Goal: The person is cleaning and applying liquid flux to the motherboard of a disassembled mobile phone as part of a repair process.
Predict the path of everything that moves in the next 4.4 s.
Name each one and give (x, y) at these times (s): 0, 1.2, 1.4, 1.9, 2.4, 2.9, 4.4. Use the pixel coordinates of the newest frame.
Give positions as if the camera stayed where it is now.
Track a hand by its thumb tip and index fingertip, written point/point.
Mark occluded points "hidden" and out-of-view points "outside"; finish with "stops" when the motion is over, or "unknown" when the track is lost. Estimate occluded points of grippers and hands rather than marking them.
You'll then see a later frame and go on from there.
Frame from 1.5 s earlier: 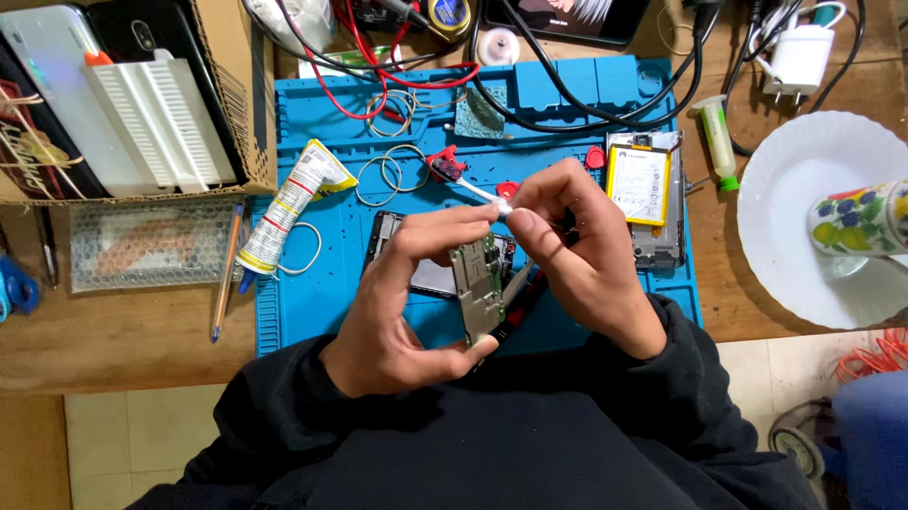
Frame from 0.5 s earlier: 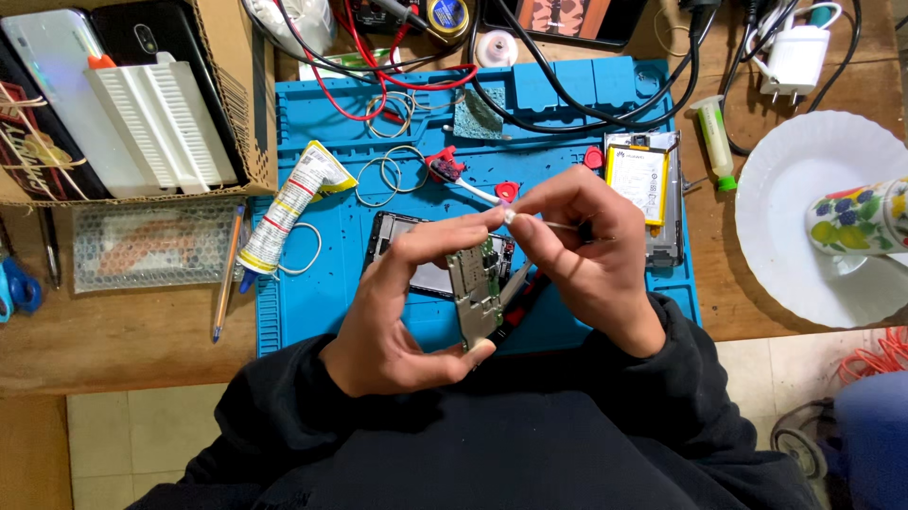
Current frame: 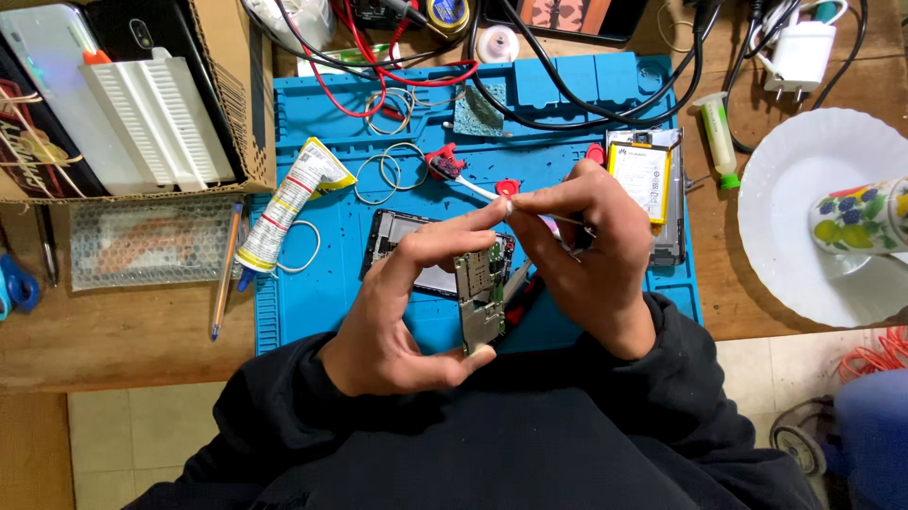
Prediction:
phone motherboard: (481, 295) (467, 283) stops
white cotton swab: (542, 215) (536, 245) (527, 252) (526, 256) (528, 258) (528, 260) (520, 263)
metal tweezers: (585, 238) (581, 268) (573, 280) (574, 284) (579, 285) (584, 291) (576, 292)
left hand: (495, 354)/(488, 242) (476, 337)/(469, 222) (477, 337)/(470, 222) (477, 339)/(470, 223) (479, 342)/(472, 226) (477, 344)/(470, 228) (475, 340)/(463, 223)
right hand: (510, 211)/(525, 204) (507, 243)/(515, 233) (497, 256)/(509, 246) (497, 262)/(511, 248) (500, 257)/(513, 248) (502, 250)/(519, 253) (490, 272)/(503, 255)

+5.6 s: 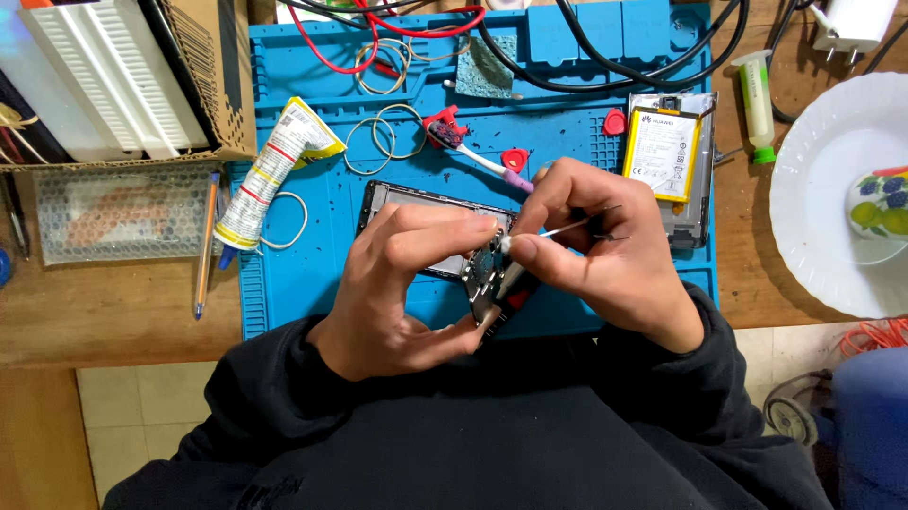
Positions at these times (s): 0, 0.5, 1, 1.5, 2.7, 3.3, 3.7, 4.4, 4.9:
phone motherboard: (487, 279) (458, 263) (470, 274) (473, 273) (425, 257) (399, 229) (427, 225) (441, 243) (466, 246)
white cotton swab: (545, 234) (530, 241) (536, 240) (541, 242) (537, 182) (515, 151) stops
metal tweezers: (602, 227) (585, 247) (584, 259) (597, 257) (563, 205) (571, 219) (563, 252) (523, 273) (551, 277)
left hand: (501, 305)/(481, 235) (478, 319)/(448, 202) (487, 325)/(467, 214) (487, 326)/(470, 214) (451, 326)/(422, 186) (425, 301)/(386, 160) (464, 283)/(406, 164) (480, 289)/(399, 204) (440, 294)/(394, 212)
right hand: (513, 242)/(530, 237) (499, 256)/(512, 239) (506, 244)/(515, 241) (503, 237)/(528, 242) (504, 172)/(522, 167) (508, 174)/(517, 170) (499, 261)/(490, 194) (437, 300)/(461, 209) (474, 285)/(487, 200)

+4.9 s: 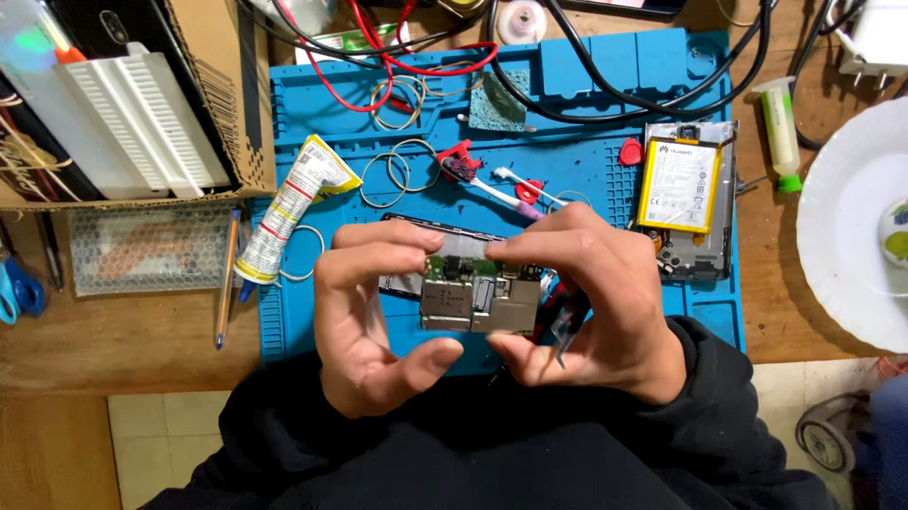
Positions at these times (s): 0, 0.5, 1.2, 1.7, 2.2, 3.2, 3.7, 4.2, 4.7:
phone motherboard: (480, 295) (475, 313) (482, 330) (474, 300) (473, 298) (509, 317) (483, 305) (481, 310) (395, 259)
metal tweezers: (566, 326) (566, 329) (578, 358) (656, 329) (572, 331) (581, 302) (576, 281) (558, 274) (635, 194)
left hand: (454, 344)/(408, 262) (452, 370)/(430, 271) (486, 386)/(469, 292) (451, 358)/(433, 266) (441, 354)/(428, 263) (499, 392)/(457, 257) (488, 385)/(447, 250) (502, 387)/(462, 242) (427, 318)/(360, 203)
right hand: (488, 333)/(501, 246) (500, 379)/(494, 258) (501, 298)/(512, 289) (610, 311)/(604, 285) (479, 347)/(508, 242) (555, 341)/(479, 295) (516, 314)/(485, 306) (505, 292)/(527, 310) (637, 197)/(647, 185)

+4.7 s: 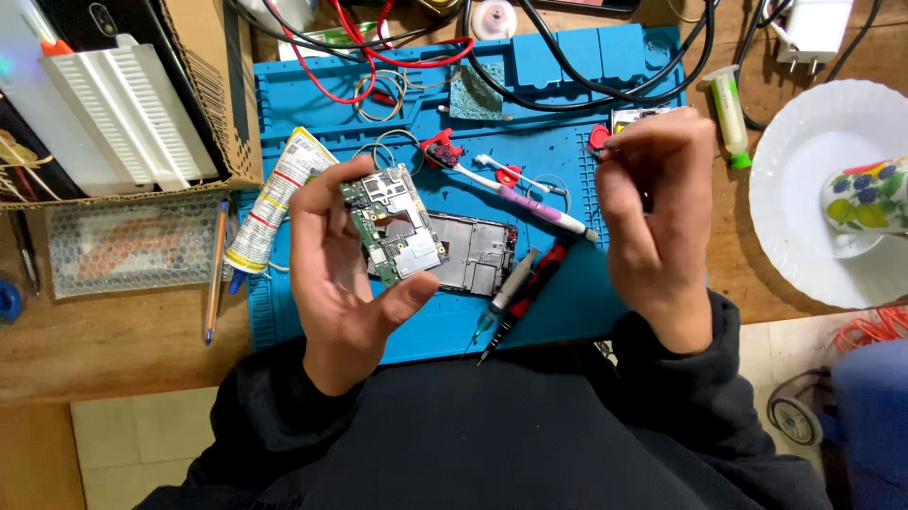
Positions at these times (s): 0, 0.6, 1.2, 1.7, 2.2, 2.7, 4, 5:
phone motherboard: (393, 225) (390, 230) (394, 232) (400, 258) (425, 265) (439, 270) (431, 272) (441, 263)
metal tweezers: (607, 156) (545, 173) stops
clear syringe with green needle hub: (511, 285) (511, 285) (496, 291) (508, 269) (680, 230) (610, 284) (640, 281) (653, 234)
left hand: (426, 278)/(357, 175) (419, 286)/(355, 175) (425, 286)/(358, 177) (423, 333)/(377, 190) (443, 334)/(408, 204) (463, 344)/(420, 213) (444, 349)/(410, 209) (455, 339)/(420, 199)
right hand: (609, 161)/(617, 149) (507, 276)/(520, 232) (507, 289)/(509, 259) (507, 280)/(515, 257) (713, 235)/(705, 213) (637, 284)/(666, 257) (661, 278)/(696, 260) (685, 237)/(711, 219)

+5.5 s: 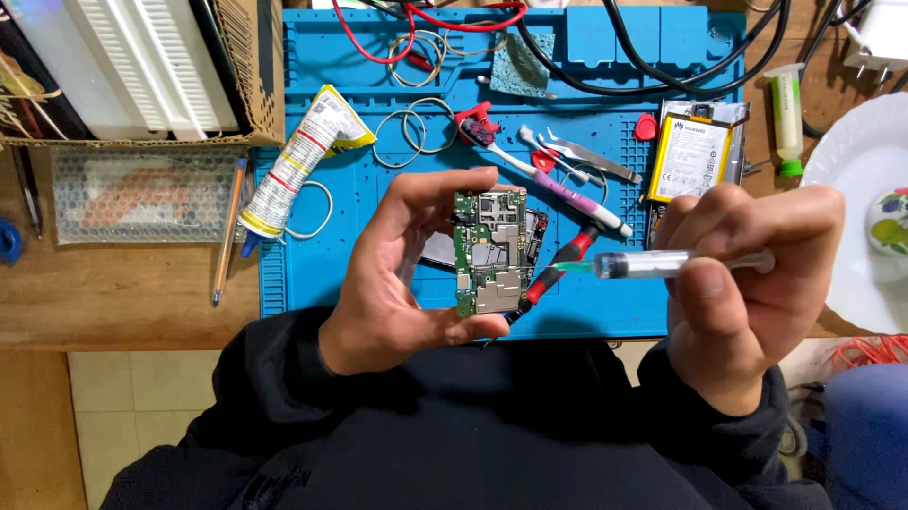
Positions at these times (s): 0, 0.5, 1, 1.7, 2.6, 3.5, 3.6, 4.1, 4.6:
phone motherboard: (491, 252) (488, 255) (489, 259) (479, 261) (486, 274) (494, 279) (495, 278) stops
clear syringe with green needle hub: (664, 265) (656, 268) (658, 271) (688, 288) (699, 258) (710, 247) (697, 254) (708, 250) (714, 237)
left hand: (500, 329)/(480, 183) (495, 335)/(473, 186) (496, 339)/(478, 190) (481, 344)/(467, 189) (484, 359)/(480, 200) (489, 363)/(489, 205) (490, 365)/(489, 205) (490, 364)/(493, 207) (493, 366)/(497, 211)
right hand: (706, 263)/(742, 247) (688, 267)/(731, 252) (691, 267)/(737, 257) (725, 282)/(770, 263) (735, 244)/(779, 239) (748, 232)/(788, 227) (736, 243)/(774, 233) (746, 234)/(782, 229) (746, 225)/(791, 220)

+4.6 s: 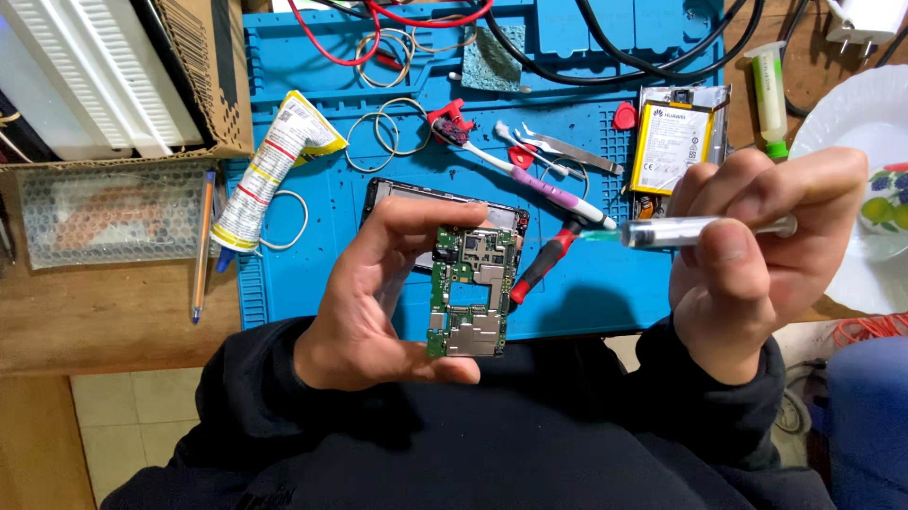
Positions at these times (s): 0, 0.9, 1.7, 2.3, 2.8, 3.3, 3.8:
clear syringe with green needle hub: (690, 231) (628, 301) (632, 273) (640, 272) (637, 288) (671, 269) (661, 274)
left hand: (466, 377)/(464, 216) (477, 374)/(471, 211) (480, 382)/(478, 223) stops
right hand: (721, 219)/(768, 211) (661, 304)/(708, 283) (664, 275)/(716, 257) (671, 275)/(721, 265) (661, 291)/(695, 306) (708, 274)/(741, 267) (683, 273)/(717, 294)

